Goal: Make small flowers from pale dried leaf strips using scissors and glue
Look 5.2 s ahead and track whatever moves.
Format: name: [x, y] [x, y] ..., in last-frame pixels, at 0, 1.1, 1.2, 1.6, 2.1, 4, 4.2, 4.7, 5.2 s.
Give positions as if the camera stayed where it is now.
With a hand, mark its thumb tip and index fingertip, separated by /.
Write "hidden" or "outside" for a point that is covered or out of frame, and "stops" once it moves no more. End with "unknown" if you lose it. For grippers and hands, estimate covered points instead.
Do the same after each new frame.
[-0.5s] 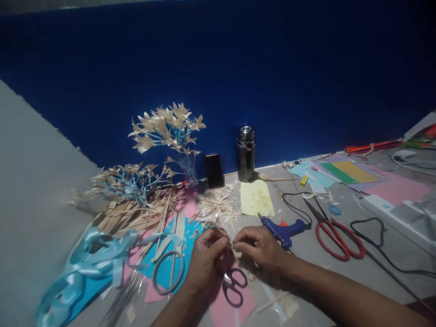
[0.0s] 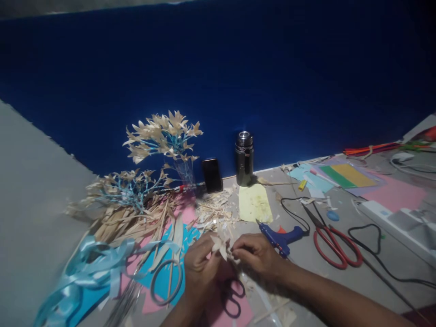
small pale dried-leaf flower: [221, 246] [227, 240] [227, 239] [227, 231] [226, 235] [232, 243] [234, 241] [233, 236] [231, 238]
left hand: [227, 242]/[229, 253] [231, 248]/[221, 256] [229, 246]/[220, 254] [231, 236]/[232, 231] [224, 230]/[225, 234] [234, 246]/[228, 262] [235, 244]/[235, 253] [233, 238]/[236, 248] [232, 237]/[232, 248]
right hand: [236, 251]/[234, 260] [235, 246]/[231, 254] [235, 247]/[231, 254] [239, 244]/[233, 252] [236, 246]/[232, 254] [237, 250]/[243, 270] [236, 248]/[241, 266] [236, 243]/[238, 259] [235, 250]/[237, 263]

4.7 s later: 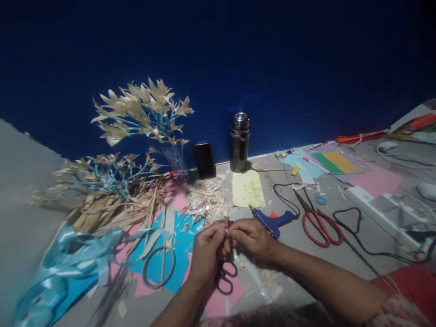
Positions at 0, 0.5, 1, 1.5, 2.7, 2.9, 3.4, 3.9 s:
right hand: [230, 231]/[231, 245] [228, 238]/[230, 249] [229, 240]/[231, 250] [229, 242]/[232, 252] [228, 234]/[231, 241] [228, 233]/[227, 237] [229, 235]/[233, 238] [229, 235]/[233, 239]

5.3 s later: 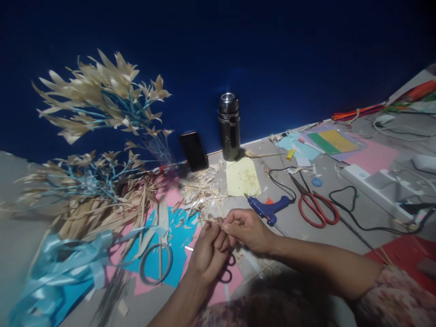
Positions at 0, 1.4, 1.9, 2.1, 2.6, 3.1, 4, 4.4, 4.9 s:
left hand: [218, 220]/[217, 231] [223, 221]/[221, 229] [226, 226]/[221, 233] [226, 227]/[226, 225] [221, 222]/[223, 223] [225, 223]/[224, 233] [221, 223]/[219, 226] [224, 226]/[223, 242] [226, 226]/[224, 239]

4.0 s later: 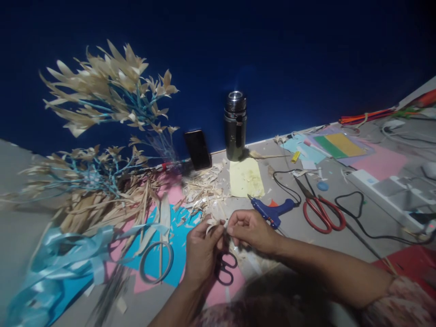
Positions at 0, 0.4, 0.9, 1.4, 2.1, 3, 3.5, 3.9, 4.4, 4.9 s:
small pale dried-leaf flower: [216, 224] [217, 228] [218, 226] [219, 224] [221, 220] [218, 236] [217, 230] [216, 228] [225, 232] [229, 225]
left hand: [224, 224]/[222, 226] [227, 227]/[226, 244] [229, 226]/[227, 240] [225, 223]/[222, 234] [229, 226]/[226, 238] [227, 232]/[224, 243] [228, 228]/[224, 238] [225, 228]/[223, 236] [218, 233]/[230, 223] [222, 226]/[209, 203]
right hand: [225, 231]/[230, 233] [226, 233]/[231, 235] [225, 230]/[231, 235] [225, 234]/[229, 234] [227, 234]/[232, 235] [227, 235]/[229, 232] [226, 234]/[229, 238] [228, 232]/[227, 239] [233, 219]/[227, 227] [233, 219]/[229, 226]

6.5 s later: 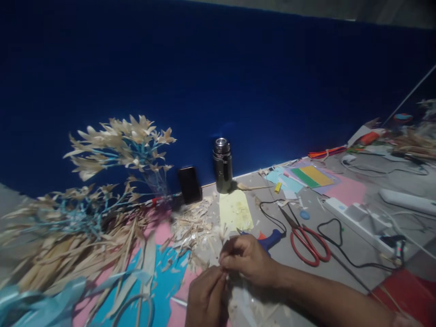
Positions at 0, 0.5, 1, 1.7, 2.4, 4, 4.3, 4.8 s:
small pale dried-leaf flower: [222, 238] [268, 151] [262, 165] [261, 173] stops
wide whitish dried leaf strip: hidden hidden hidden hidden hidden [182, 261] [181, 255] [174, 242]
left hand: [229, 273]/[229, 285] [231, 275]/[239, 288] [234, 276]/[239, 291] [180, 288]/[186, 306] [209, 303]/[217, 299] [176, 264]/[180, 271] [174, 246]/[177, 256] [166, 244]/[163, 257]
right hand: [218, 266]/[221, 266] [259, 174]/[261, 176] [262, 173]/[264, 171] [263, 285]/[267, 299] [234, 274]/[233, 272] [225, 268]/[222, 279] [220, 295]/[220, 296] [216, 304]/[221, 298]

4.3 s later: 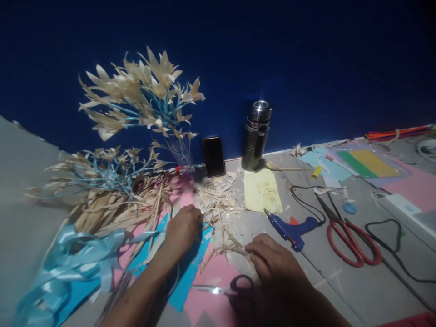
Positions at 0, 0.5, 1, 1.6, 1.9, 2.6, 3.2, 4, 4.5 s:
wide whitish dried leaf strip: [205, 224] [200, 213] [205, 219] [207, 208] stops
thin pale dried leaf strip: [232, 248] [232, 248] [226, 247] [220, 248] [217, 250] [225, 247] [205, 290] [210, 278] [233, 268]
left hand: [198, 215]/[201, 224] [192, 214]/[189, 224] [200, 218]/[198, 228] [194, 219]/[198, 219] [218, 237]/[216, 248] [228, 254]/[230, 252] [227, 290]/[215, 298] [202, 287]/[191, 292] [243, 279]/[232, 283]
right hand: [247, 272]/[246, 271] [243, 279]/[248, 275] [233, 247]/[234, 248] [223, 246]/[226, 251] [219, 261]/[222, 262] [220, 266]/[220, 266] [220, 301]/[232, 318] [268, 239]/[266, 244] [244, 275]/[241, 275]

